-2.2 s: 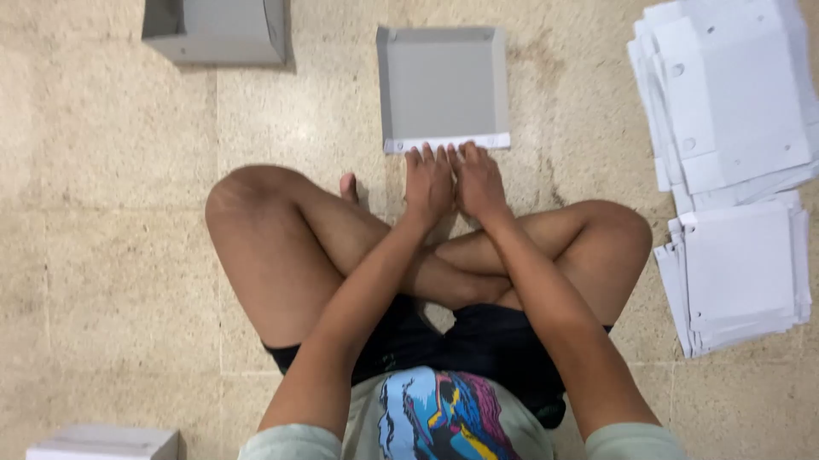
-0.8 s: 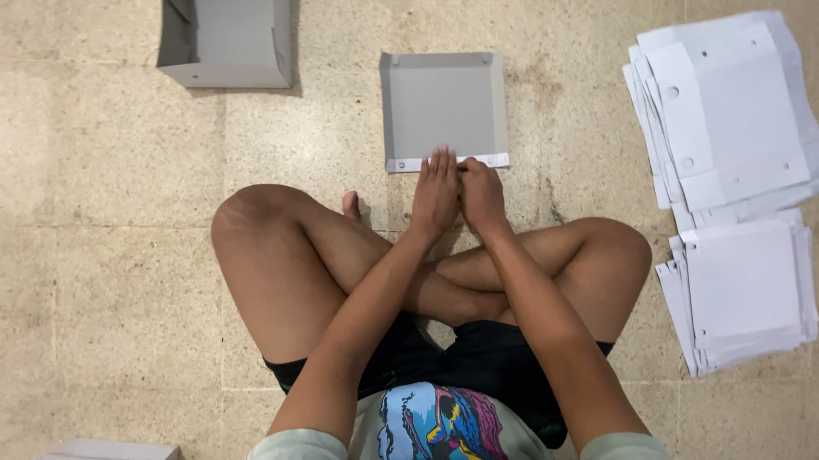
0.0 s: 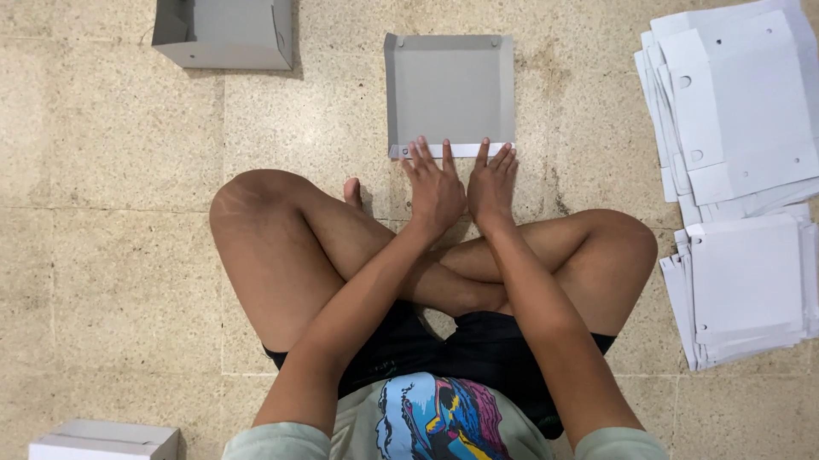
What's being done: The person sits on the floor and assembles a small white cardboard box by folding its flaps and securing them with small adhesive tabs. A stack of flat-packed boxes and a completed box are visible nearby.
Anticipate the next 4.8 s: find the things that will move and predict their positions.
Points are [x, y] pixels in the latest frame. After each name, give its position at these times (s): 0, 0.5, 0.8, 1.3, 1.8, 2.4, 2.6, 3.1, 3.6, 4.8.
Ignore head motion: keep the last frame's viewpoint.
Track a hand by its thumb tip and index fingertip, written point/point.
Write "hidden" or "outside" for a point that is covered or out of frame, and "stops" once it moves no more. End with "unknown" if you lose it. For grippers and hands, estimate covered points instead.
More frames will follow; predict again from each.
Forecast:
shallow grey and white cardboard box lid: [450, 96] [451, 95] [448, 98] [453, 111] [461, 96] [440, 137] [442, 131] [432, 131] [427, 112] [452, 124]
left hand: [456, 184]/[443, 142] [425, 184]/[417, 141] [420, 186]/[418, 146] [427, 175]/[439, 135] [438, 177]/[435, 140] [439, 198]/[440, 156] [415, 169]/[419, 126] [418, 196]/[447, 169] [418, 202]/[432, 144] [388, 156]/[397, 155]
right hand: [483, 179]/[488, 143] [486, 175]/[485, 138] [487, 187]/[480, 140] [484, 194]/[485, 150] [480, 191]/[494, 141] [501, 166]/[516, 150] [498, 170]/[498, 175] [475, 171]/[477, 167] [512, 164]/[510, 129] [507, 170]/[501, 170]

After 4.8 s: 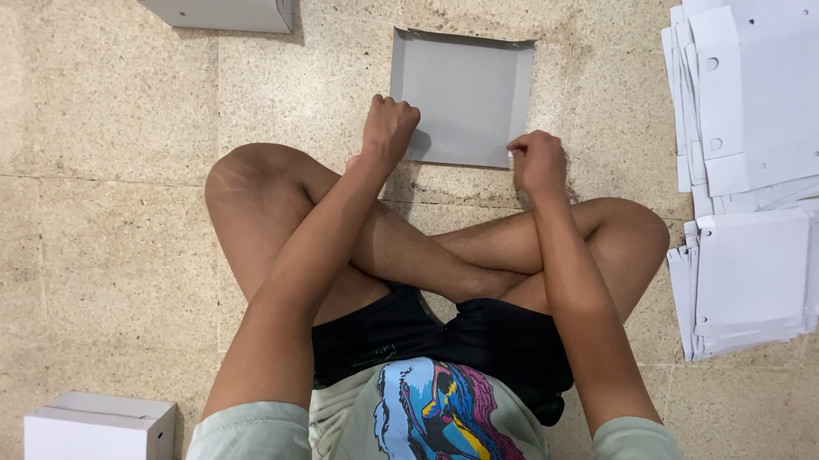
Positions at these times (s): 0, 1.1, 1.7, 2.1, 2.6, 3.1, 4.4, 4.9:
shallow grey and white cardboard box lid: [461, 100] [459, 91] [465, 91] [461, 92] [461, 90] [466, 86] [463, 75] [462, 67]
left hand: [391, 132]/[400, 131] [412, 155]/[434, 134] [422, 154]/[435, 143] [420, 179]/[439, 152] [416, 169]/[431, 139] [431, 153]/[441, 136] [383, 121]/[396, 126] [402, 131]/[401, 132]
right hand: [516, 151]/[510, 151] [495, 161]/[483, 141] [488, 186]/[464, 139] [476, 197]/[469, 139] [475, 197]/[470, 138] [475, 175]/[480, 131] [503, 140]/[503, 144] [510, 134]/[509, 129]

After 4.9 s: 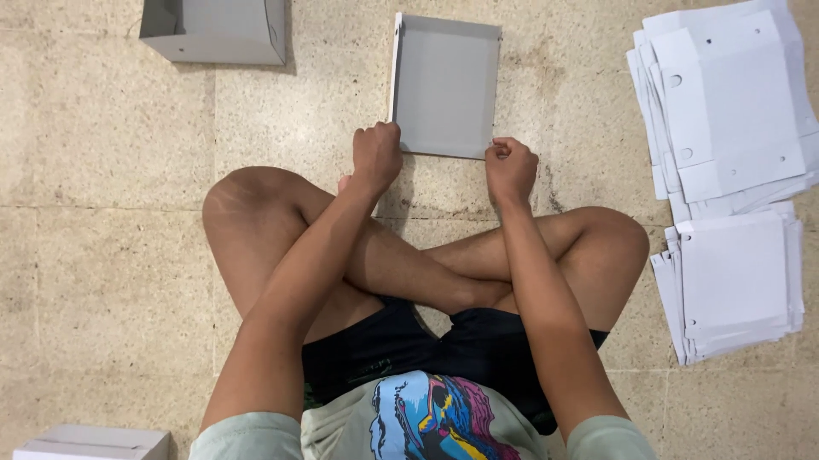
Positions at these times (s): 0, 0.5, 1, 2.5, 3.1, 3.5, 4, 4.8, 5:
shallow grey and white cardboard box lid: [444, 88] [448, 89] [453, 92] [438, 91] [438, 103] [434, 102] [437, 123] [410, 101] [414, 103]
left hand: [391, 150]/[391, 151] [391, 148]/[392, 151] [393, 150]/[393, 154] [384, 149]/[384, 128] [422, 166]/[432, 149] [405, 158]/[415, 158] [390, 148]/[392, 139] [428, 173]/[429, 142] [426, 187]/[433, 152]
right hand: [493, 148]/[491, 144] [496, 149]/[498, 154] [497, 149]/[501, 153] [484, 150]/[484, 132] [473, 164]/[493, 148] [467, 151]/[473, 153] [492, 149]/[527, 132] [449, 147]/[444, 159] [457, 152]/[457, 143]

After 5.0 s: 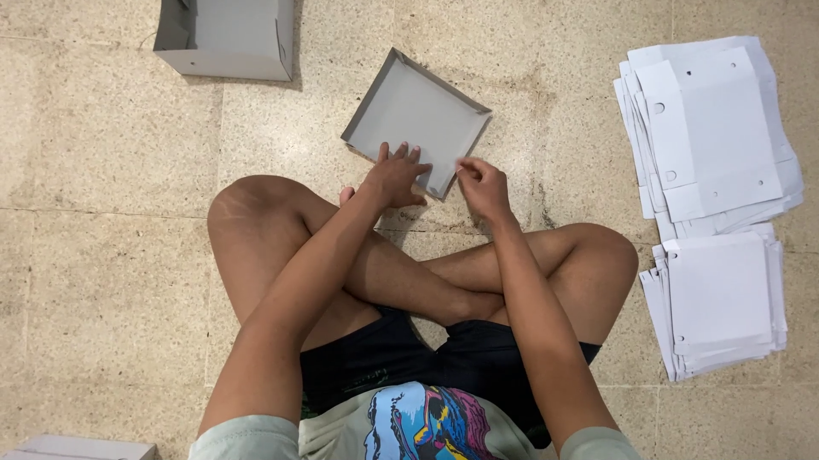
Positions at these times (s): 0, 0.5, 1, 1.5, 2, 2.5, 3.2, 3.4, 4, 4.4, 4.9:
shallow grey and white cardboard box lid: [416, 123] [413, 122] [408, 120] [428, 114] [436, 117] [449, 102] [453, 102] [450, 105] [443, 110] stops
left hand: [425, 202]/[432, 170] [415, 187]/[426, 177] [416, 184]/[424, 167] [374, 154]/[373, 149] [383, 161]/[383, 161] [396, 146]/[397, 137] [402, 146]/[400, 139] [398, 155]/[398, 150] [391, 157]/[387, 149] stops
right hand: [456, 170]/[456, 161] [445, 193]/[453, 159] [434, 192]/[453, 156] [457, 177]/[470, 157] [468, 174]/[478, 164] [488, 156]/[494, 150] [500, 150]/[504, 141] [497, 151]/[499, 145] [488, 165]/[488, 158] [484, 172]/[485, 160] [480, 174]/[489, 158]

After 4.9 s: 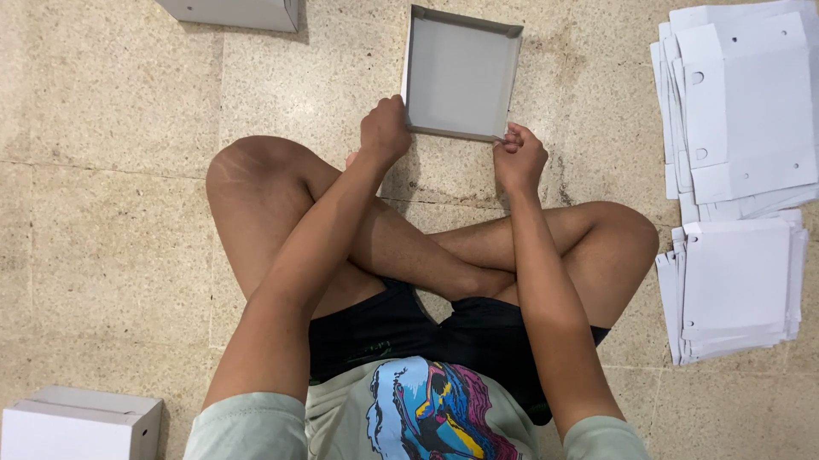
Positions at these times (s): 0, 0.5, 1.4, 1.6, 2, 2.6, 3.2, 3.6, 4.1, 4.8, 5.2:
shallow grey and white cardboard box lid: [461, 74] [461, 76] [451, 116] [447, 134] [453, 129] [457, 135] [454, 136] [463, 139] [460, 136] [478, 71] [485, 61]
left hand: [400, 127]/[398, 119] [403, 130]/[398, 126] [408, 101]/[402, 92] [411, 100]/[403, 106] [401, 70]/[409, 52] [412, 66]/[431, 57] [416, 62]/[429, 61] [424, 65]/[436, 65] [418, 65]/[433, 58] [420, 70]/[428, 89] [426, 63]/[443, 71]
right hand: [494, 145]/[505, 128] [489, 144]/[498, 130] [495, 137]/[502, 118] [499, 132]/[500, 156] [508, 119]/[521, 99] [523, 114]/[542, 84] [514, 115]/[526, 103] [521, 113]/[534, 98] [522, 112]/[531, 99] [532, 111]/[514, 106] [543, 105]/[517, 95]

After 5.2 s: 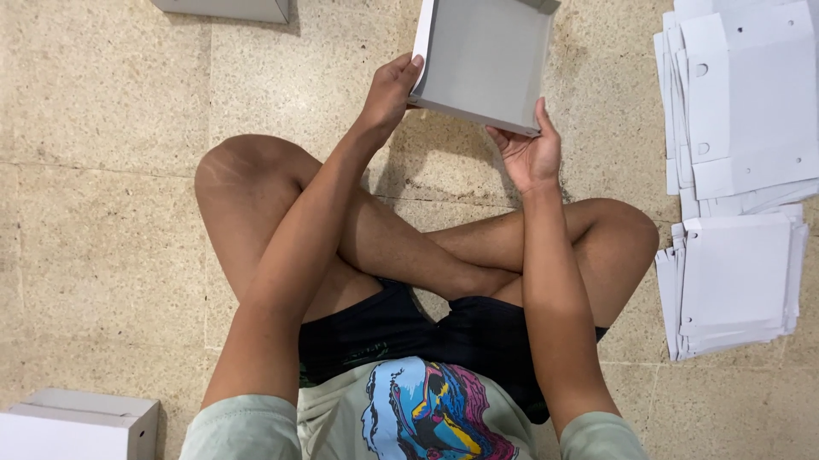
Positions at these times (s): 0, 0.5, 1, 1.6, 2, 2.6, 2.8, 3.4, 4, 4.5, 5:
shallow grey and white cardboard box lid: [482, 54] [495, 52] [495, 50] [495, 66] [493, 62] [480, 59] [468, 62] [458, 77] [470, 79] [476, 91] [472, 92]
left hand: [420, 56]/[438, 64] [418, 60]/[431, 74] [423, 74]/[424, 78] [416, 104]/[419, 115] [422, 98]/[420, 100] [402, 106]/[433, 106] [397, 115]/[413, 123] [416, 126]/[416, 131] [435, 139]/[444, 139] [470, 167]/[478, 155] [469, 164]/[488, 142]
right hand: [542, 100]/[515, 89] [533, 102]/[517, 93] [537, 100]/[523, 92] [541, 104]/[530, 104] [560, 109]/[546, 96] [522, 106]/[538, 91] [505, 115]/[522, 96] [499, 133]/[512, 113] [481, 174]/[532, 124] [479, 143]/[487, 150] [487, 151]/[477, 152]

